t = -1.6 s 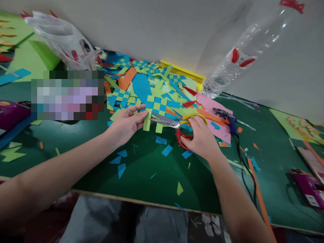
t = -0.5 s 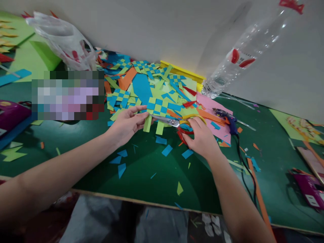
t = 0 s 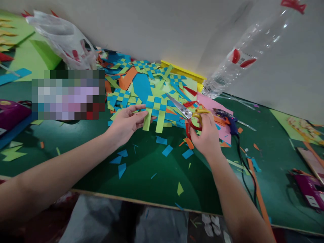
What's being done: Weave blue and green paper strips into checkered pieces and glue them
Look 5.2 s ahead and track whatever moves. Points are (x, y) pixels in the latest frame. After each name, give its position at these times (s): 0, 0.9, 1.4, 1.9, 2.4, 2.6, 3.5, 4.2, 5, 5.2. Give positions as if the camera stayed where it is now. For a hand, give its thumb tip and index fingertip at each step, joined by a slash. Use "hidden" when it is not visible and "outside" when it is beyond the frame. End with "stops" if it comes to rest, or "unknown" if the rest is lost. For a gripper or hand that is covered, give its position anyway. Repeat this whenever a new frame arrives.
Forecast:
scissors with red and yellow handles: (188, 115) (181, 123) (178, 126) (178, 126) (178, 126) (178, 126) (179, 125) (181, 123) (178, 127) (180, 125)
blue and green woven paper piece: (158, 107) (159, 108) (163, 108) (164, 110) (164, 109) (164, 109) (163, 109) (161, 108) (162, 107) (159, 105)
right hand: (191, 126)/(194, 115) (179, 135)/(190, 119) (179, 136)/(186, 121) (179, 137)/(185, 122) (178, 137)/(184, 123) (179, 137)/(184, 123) (183, 134)/(185, 123) (179, 136)/(189, 120) stops

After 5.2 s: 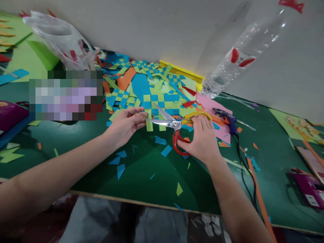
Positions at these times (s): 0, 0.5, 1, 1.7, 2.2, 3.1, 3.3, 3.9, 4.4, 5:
blue and green woven paper piece: (157, 105) (165, 110) (165, 110) (164, 110) (163, 110) (160, 107) (162, 107) (164, 110) stops

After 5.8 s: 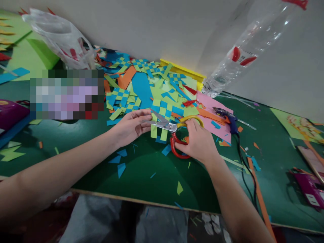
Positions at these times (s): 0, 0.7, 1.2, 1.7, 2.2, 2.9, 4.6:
scissors with red and yellow handles: (175, 128) (175, 127) (176, 126) (176, 126) (177, 125) (178, 124) (203, 109)
right hand: (175, 140)/(183, 125) (176, 138)/(182, 124) (179, 136)/(184, 124) (180, 135)/(184, 123) (181, 134)/(184, 124) (183, 132)/(185, 123) (191, 122)/(206, 114)

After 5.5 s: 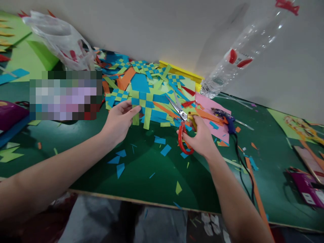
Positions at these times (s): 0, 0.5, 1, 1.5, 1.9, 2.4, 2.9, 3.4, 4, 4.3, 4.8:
scissors with red and yellow handles: (184, 117) (180, 121) (180, 120) (188, 116) (180, 122) (178, 124) (178, 124) (180, 122) (177, 125) stops
blue and green woven paper piece: (145, 103) (148, 105) (147, 104) (140, 100) (138, 98) (141, 101) (141, 101) (139, 99) (141, 101) stops
left hand: (141, 107)/(135, 104) (144, 109)/(138, 107) (143, 108)/(139, 107) (138, 103)/(135, 99) (135, 103)/(134, 98) (138, 105)/(134, 102) stops
right hand: (179, 131)/(186, 119) (178, 134)/(181, 124) (180, 131)/(184, 130) (180, 130)/(187, 121) (177, 136)/(181, 123) (177, 136)/(179, 126) (180, 134)/(180, 129) (177, 135)/(181, 122) (175, 138)/(178, 127) (175, 138)/(178, 132) (175, 137)/(177, 132)

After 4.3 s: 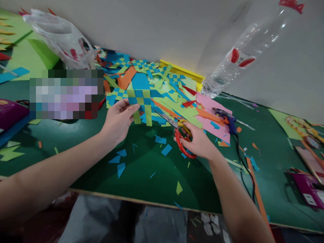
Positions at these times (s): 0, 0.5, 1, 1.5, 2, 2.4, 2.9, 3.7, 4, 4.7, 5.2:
scissors with red and yellow handles: (178, 126) (178, 126) (178, 125) (179, 123) (173, 129) (173, 130) (173, 131) (172, 130) (171, 132) stops
blue and green woven paper piece: (142, 101) (142, 101) (142, 101) (139, 98) (142, 101) (145, 102) (142, 101) (141, 98) (148, 104) (150, 106) (151, 108)
left hand: (139, 105)/(136, 102) (139, 105)/(135, 103) (139, 105)/(137, 102) (137, 103)/(132, 102) (141, 105)/(136, 105) (142, 107)/(138, 107) (141, 106)/(136, 106) (141, 106)/(137, 105) (147, 111)/(144, 108) (148, 114)/(143, 111) (150, 115)/(147, 110)
right hand: (176, 137)/(178, 131) (176, 137)/(178, 132) (179, 136)/(177, 130) (176, 137)/(180, 124) (176, 143)/(175, 132) (177, 142)/(176, 135) (177, 140)/(176, 135) (176, 142)/(177, 133) (175, 144)/(176, 137) (177, 143)/(176, 137) (179, 142)/(182, 142)

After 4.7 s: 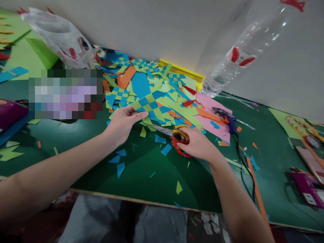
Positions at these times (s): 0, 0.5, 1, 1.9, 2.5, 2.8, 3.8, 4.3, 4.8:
scissors with red and yellow handles: (171, 133) (173, 134) (169, 138) (204, 110) (200, 109) (191, 115) (180, 122) (180, 122) (198, 110)
blue and green woven paper piece: (149, 106) (150, 108) (149, 107) (161, 126) (157, 115) (156, 113) (150, 108) (150, 108) (155, 113)
left hand: (147, 113)/(143, 111) (150, 114)/(147, 110) (145, 109)/(140, 112) (151, 119)/(149, 123) (147, 112)/(145, 110) (146, 110)/(144, 108) (141, 106)/(141, 105) (141, 105)/(140, 104) (145, 110)/(143, 108)
right hand: (177, 142)/(176, 137) (179, 141)/(182, 141) (176, 144)/(177, 141) (197, 120)/(202, 111) (191, 122)/(197, 114) (183, 127)/(190, 119) (179, 135)/(182, 131) (179, 134)/(178, 130) (193, 121)/(193, 116)

